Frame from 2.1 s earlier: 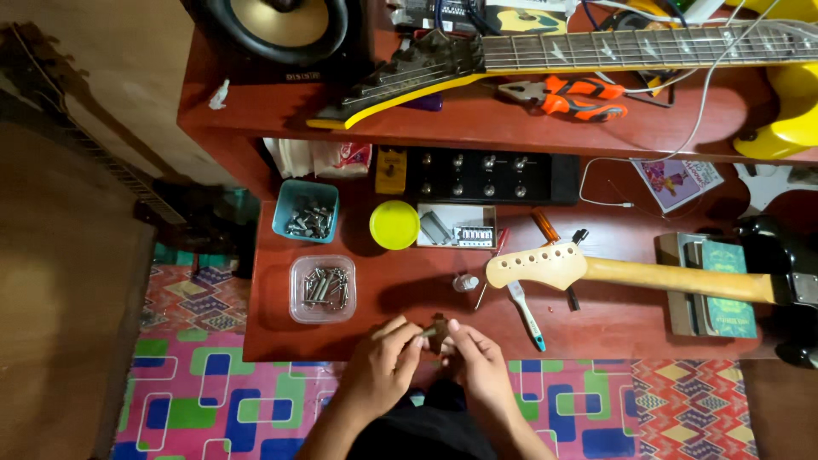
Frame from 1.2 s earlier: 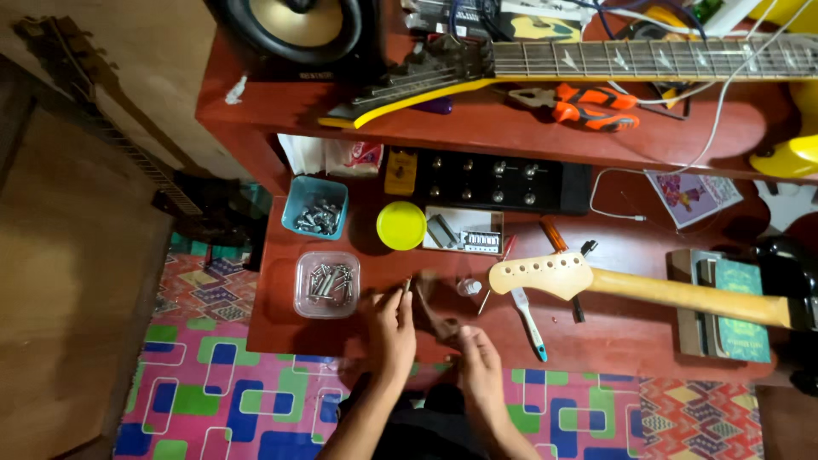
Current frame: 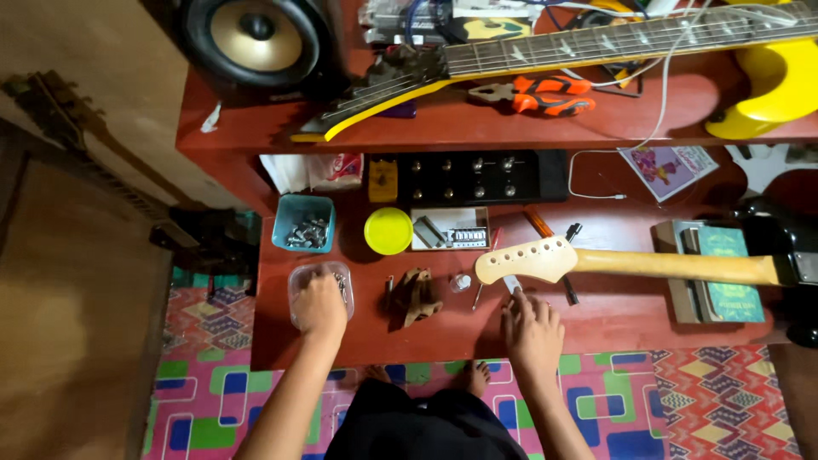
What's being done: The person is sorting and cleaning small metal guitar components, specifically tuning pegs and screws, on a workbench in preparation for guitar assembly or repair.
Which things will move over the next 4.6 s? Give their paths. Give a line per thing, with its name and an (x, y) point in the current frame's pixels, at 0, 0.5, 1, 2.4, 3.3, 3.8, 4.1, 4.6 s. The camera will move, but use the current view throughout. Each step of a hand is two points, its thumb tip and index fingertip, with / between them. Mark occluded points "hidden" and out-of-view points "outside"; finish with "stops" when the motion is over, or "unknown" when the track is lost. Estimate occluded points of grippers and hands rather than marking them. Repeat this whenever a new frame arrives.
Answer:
white paintbrush with teal tip: (515, 289) (510, 302) (522, 308) (720, 360) (608, 364) (507, 384) (527, 308) (539, 306)
metal tremolo spring: hidden hidden (330, 283) (594, 317) (534, 359) (473, 343) (463, 345) (501, 328)
left hand: (320, 281)/(322, 277) (333, 287)/(330, 280) (332, 289)/(331, 273) (593, 322)/(586, 314) (546, 360)/(543, 344) (475, 345)/(472, 340) (467, 346)/(459, 347) (491, 316)/(470, 306)
right hand: (507, 312)/(517, 290) (518, 322)/(518, 306) (536, 328)/(534, 314) (688, 384)/(665, 354) (622, 389)/(602, 358) (551, 405)/(514, 388) (539, 336)/(534, 316) (497, 339)/(492, 335)

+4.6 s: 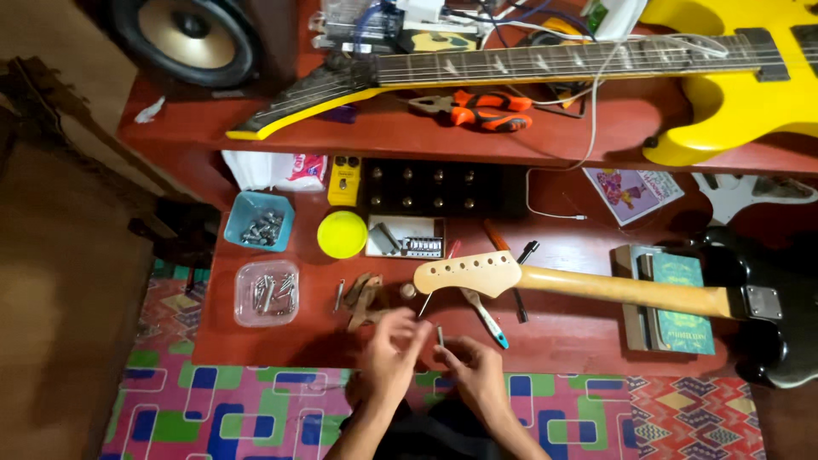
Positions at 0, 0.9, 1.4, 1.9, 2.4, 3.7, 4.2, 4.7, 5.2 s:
brown cleaning cloth: (366, 300) (366, 300) (366, 300) (366, 300) (366, 300) (379, 337) (446, 380) (521, 390) (465, 392)
small clear bottle with white cap: (408, 291) (459, 403) (479, 408) (478, 404) (475, 409) (321, 317) stops
metal tremolo spring: (441, 339) (466, 380) (482, 389) (480, 392) (481, 393) (390, 320) (471, 373) hidden hidden
left hand: (427, 326)/(412, 314) (458, 409)/(470, 388) (467, 410)/(492, 390) (471, 400)/(489, 381) (470, 400)/(490, 383) (378, 360)/(364, 323) (425, 380)/(425, 360) (525, 386)/(536, 398) (459, 381)/(467, 375)
right hand: (435, 350)/(433, 345) (471, 397)/(453, 380) (488, 399)/(468, 392) (482, 408)/(470, 388) (475, 410)/(471, 391) (379, 330)/(389, 334) (474, 392)/(484, 375) (540, 403)/(535, 340) (480, 416)/(482, 397)

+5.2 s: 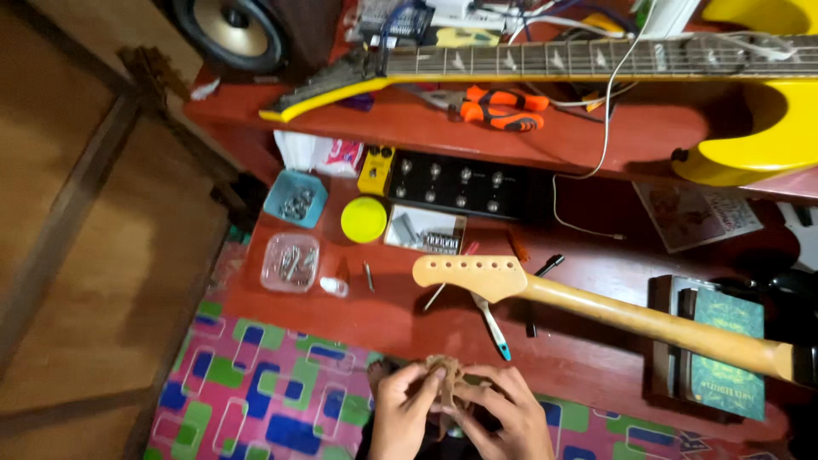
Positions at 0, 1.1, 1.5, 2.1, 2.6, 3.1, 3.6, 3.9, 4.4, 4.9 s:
brown cleaning cloth: (447, 385) (395, 368) (460, 368) (509, 360) (502, 383) (453, 376) (385, 356) (388, 365) (423, 350) (457, 366)
left hand: (441, 372)/(453, 368) (401, 347)/(403, 364) (459, 360)/(473, 352) (496, 356)/(501, 380) (483, 374)/(487, 396) (435, 361)/(451, 348) (382, 350)/(385, 356) (385, 362)/(398, 356) (407, 330)/(423, 333) (439, 347)/(448, 330)
right hand: (447, 407)/(452, 388) (415, 381)/(421, 383) (468, 387)/(468, 384) (526, 382)/(508, 364) (506, 388)/(504, 379) (464, 396)/(469, 374) (397, 382)/(398, 370) (390, 384)/(403, 378) (438, 370)/(440, 362) (461, 359)/(459, 359)

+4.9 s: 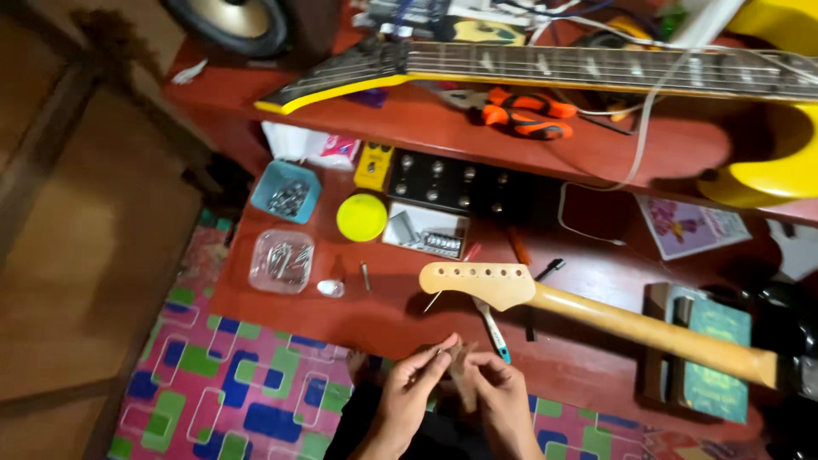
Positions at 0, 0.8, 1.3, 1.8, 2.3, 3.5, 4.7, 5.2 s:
brown cleaning cloth: (461, 373) (413, 319) (396, 268) (394, 286) (400, 283) (417, 285) stops
white paintbrush with teal tip: (493, 331) (493, 331) (493, 331) (493, 331) (493, 331) (498, 381) (549, 399) (513, 396)
metal tremolo spring: (441, 350) (385, 291) (385, 288) stops
metal tremolo spring: hidden hidden hidden hidden hidden (477, 345) (478, 367) (465, 361)
left hand: (447, 357)/(454, 338) (386, 279)/(390, 282) (286, 340)/(298, 325) (287, 270)/(295, 276) (268, 264)/(267, 267) (464, 357)/(473, 342) (489, 374)/(480, 359) (477, 376)/(474, 343)
right hand: (465, 365)/(462, 365) (419, 340)/(422, 313) (389, 274)/(397, 254) (383, 281)/(392, 285) (390, 288)/(393, 281) (527, 428)/(510, 380) (578, 434)/(565, 392) (540, 428)/(528, 398)

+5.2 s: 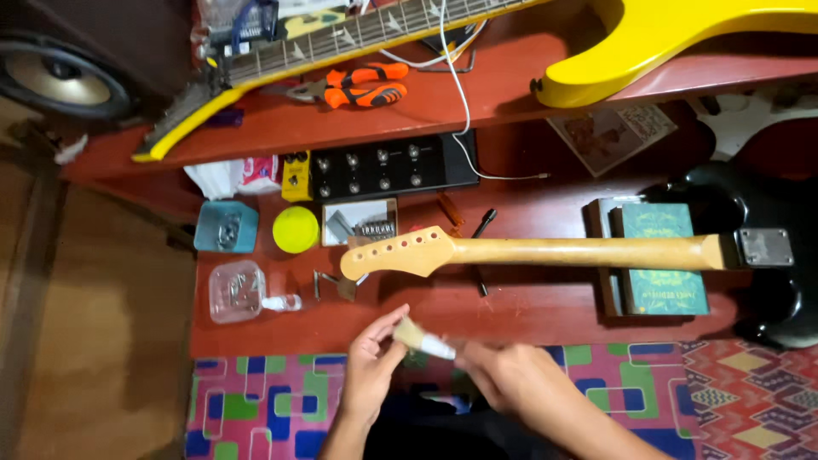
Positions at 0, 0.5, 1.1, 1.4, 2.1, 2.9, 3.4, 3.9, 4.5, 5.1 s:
white paintbrush with teal tip: (435, 345) (369, 341) (411, 333) (426, 350) (416, 328) (416, 303) stops
small clear bottle with white cap: (282, 303) (282, 303) (282, 303) (282, 303) (282, 303) (282, 303) (289, 318) (314, 356) (425, 371) (461, 375)
metal tremolo spring: (397, 327) (354, 321) (370, 310) (409, 312) (354, 343) (333, 322) (332, 327) (367, 347) (450, 331) (481, 340)
left hand: (410, 338)/(405, 308) (355, 333)/(362, 312) (369, 315)/(364, 313) (408, 338)/(410, 310) (363, 340)/(356, 335) (261, 322)/(219, 300) (269, 324)/(262, 291) (286, 360)/(308, 328) (425, 373)/(415, 345) (464, 383)/(471, 353)
right hand: (463, 368)/(451, 344) (402, 367)/(386, 343) (444, 369)/(427, 354) (462, 372)/(442, 349) (442, 349)/(441, 332) (336, 323)/(350, 301) (334, 330)/(337, 315) (373, 346)/(377, 334) (453, 336)/(443, 322) (484, 346)/(474, 337)

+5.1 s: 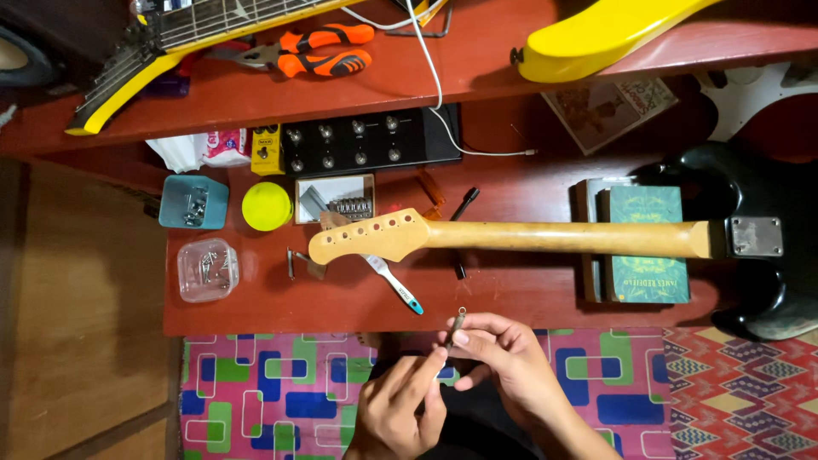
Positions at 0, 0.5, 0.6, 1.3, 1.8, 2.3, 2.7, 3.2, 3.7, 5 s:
brown cleaning cloth: (318, 262) (318, 262) (318, 262) (318, 262) (318, 262) (318, 262) (318, 262) (318, 245) (281, 351) (453, 393)
small clear bottle with white cap: (432, 368) (445, 373) (446, 374) (444, 376) (446, 362) (394, 337) (272, 304) (261, 286) stops
metal tremolo spring: (455, 331) (455, 361) (456, 363) (463, 343) (457, 341) (451, 329) (339, 306) (309, 333) (272, 365) hidden
left hand: (432, 381)/(441, 350) (442, 379)/(451, 353) (444, 380)/(456, 354) (443, 382)/(456, 357) (444, 367)/(457, 340) (393, 348)/(398, 320) (269, 312)/(265, 291) (228, 318)/(208, 301) (300, 320)/(312, 334) (443, 373)/(441, 361)
right hand: (458, 338)/(448, 328) (460, 369)/(452, 354) (461, 370)/(453, 353) (461, 341)/(467, 342) (456, 349)/(454, 340) (444, 341)/(444, 334) (331, 314)/(337, 313) (305, 269)/(315, 272) (268, 373)/(271, 357) (470, 389)/(473, 375)

